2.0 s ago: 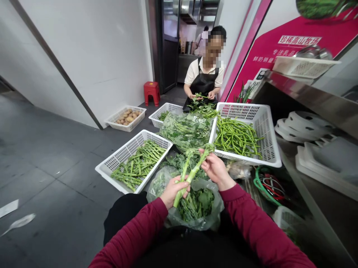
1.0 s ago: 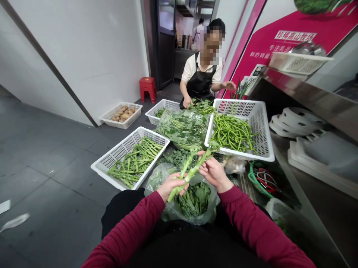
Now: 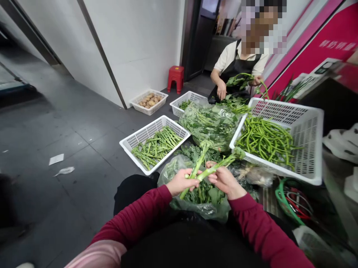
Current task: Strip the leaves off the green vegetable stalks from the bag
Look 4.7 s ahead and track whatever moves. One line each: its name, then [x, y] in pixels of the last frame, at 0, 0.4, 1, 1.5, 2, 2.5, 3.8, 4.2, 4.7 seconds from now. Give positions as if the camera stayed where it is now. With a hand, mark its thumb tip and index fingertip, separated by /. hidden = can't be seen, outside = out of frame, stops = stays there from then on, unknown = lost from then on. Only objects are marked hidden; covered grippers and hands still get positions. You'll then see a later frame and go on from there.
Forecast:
pair of thick green stalks: [200, 170] [206, 165] [214, 172] [214, 169] [204, 165] [194, 154] [187, 174] [218, 176] [214, 175]
left hand: [201, 182]/[203, 175] [203, 180]/[203, 177] [207, 185]/[207, 177] [214, 190]/[215, 183] [208, 180]/[210, 176] [198, 172]/[200, 162] [212, 213]/[211, 219] [220, 191]/[217, 185] [208, 181]/[212, 194]
right hand: [208, 168]/[209, 169] [218, 177]/[219, 178] [216, 172]/[213, 167] [218, 165]/[216, 166] [200, 190]/[196, 191] [217, 150]/[220, 148] unknown

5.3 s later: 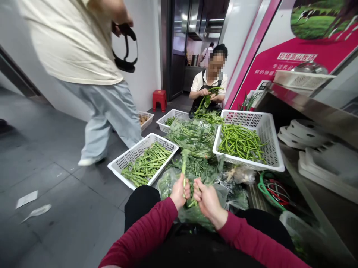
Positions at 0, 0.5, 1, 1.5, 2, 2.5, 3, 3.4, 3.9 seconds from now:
pair of thick green stalks: [184, 170] [196, 170] [193, 169] [191, 174] [200, 177] [199, 175] [191, 173] stops
thin leaf stem: [195, 198] [205, 184] [200, 188] [206, 186] [205, 190] [205, 190] [205, 182] [209, 171] hidden
left hand: [183, 171]/[188, 181] [191, 176]/[196, 189] [193, 178]/[191, 184] [188, 177]/[190, 184] [197, 187]/[197, 193] [198, 186]/[197, 192] [190, 175]/[194, 183] [189, 175]/[193, 185] [188, 175]/[192, 186]
right hand: [197, 179]/[197, 182] [199, 165]/[200, 166] [198, 173]/[201, 174] [200, 173]/[202, 175] [204, 171]/[203, 177] [204, 171]/[205, 176] [200, 179]/[201, 183] [204, 160]/[206, 161] [201, 158]/[202, 162]

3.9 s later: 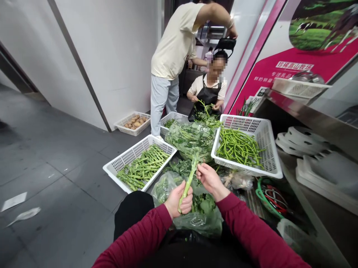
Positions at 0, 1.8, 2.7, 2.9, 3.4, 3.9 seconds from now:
pair of thick green stalks: [189, 181] [194, 181] [196, 180] [195, 178] stops
left hand: [186, 181]/[189, 194] [192, 191]/[190, 195] [193, 190]/[193, 199] [194, 193]/[192, 200] stops
right hand: [199, 164]/[200, 168] [202, 169]/[206, 169] [206, 160]/[208, 162] [201, 168]/[204, 172] [207, 180]/[206, 180] [205, 183]/[205, 179]

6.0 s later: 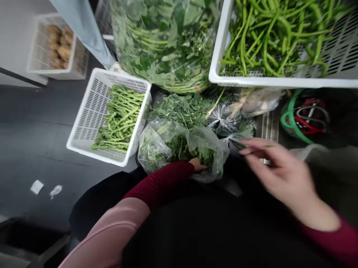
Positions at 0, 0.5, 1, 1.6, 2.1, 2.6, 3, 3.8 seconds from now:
bunch of leafy green stalks: [189, 150] hidden hidden [168, 192] [176, 182] [178, 164] hidden hidden
leafy green stalk: hidden hidden hidden hidden hidden hidden [189, 168] [172, 189]
clear plastic bag of greens: [182, 150] [182, 150] [179, 155] [175, 162] stops
right hand: [258, 154]/[250, 143] [231, 148]/[227, 140] [210, 165]/[206, 159] [181, 207]/[179, 175] [180, 190]/[179, 174] [189, 167]/[189, 169] [195, 170]/[186, 168] [177, 204]/[186, 186]

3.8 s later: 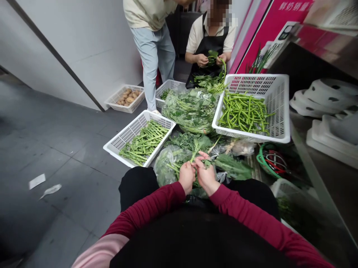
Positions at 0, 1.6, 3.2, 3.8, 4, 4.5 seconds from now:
leafy green stalk: hidden hidden hidden [193, 154] [197, 154] [203, 161]

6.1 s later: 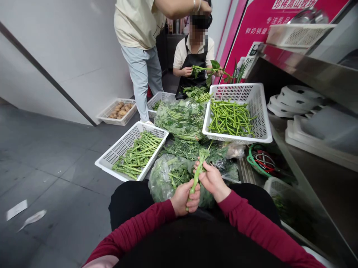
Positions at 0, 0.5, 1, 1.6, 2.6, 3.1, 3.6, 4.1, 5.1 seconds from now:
leafy green stalk: [197, 174] [199, 166] [197, 166] [186, 163] [191, 170] hidden hidden hidden hidden
leafy green stalk: hidden hidden hidden hidden hidden hidden hidden [197, 173] [204, 180]
left hand: [194, 179]/[197, 189] [194, 178]/[195, 186] [192, 178]/[193, 186] [185, 174]/[188, 181] [188, 182]/[189, 183] [161, 160]/[161, 158] [181, 175]/[181, 175] [194, 179]/[193, 177] [205, 189]/[202, 192]
right hand: [202, 161]/[200, 160] [188, 185]/[191, 186] [203, 160]/[205, 162] [196, 146]/[200, 142] [198, 164]/[202, 164] [251, 161]/[251, 161] unknown

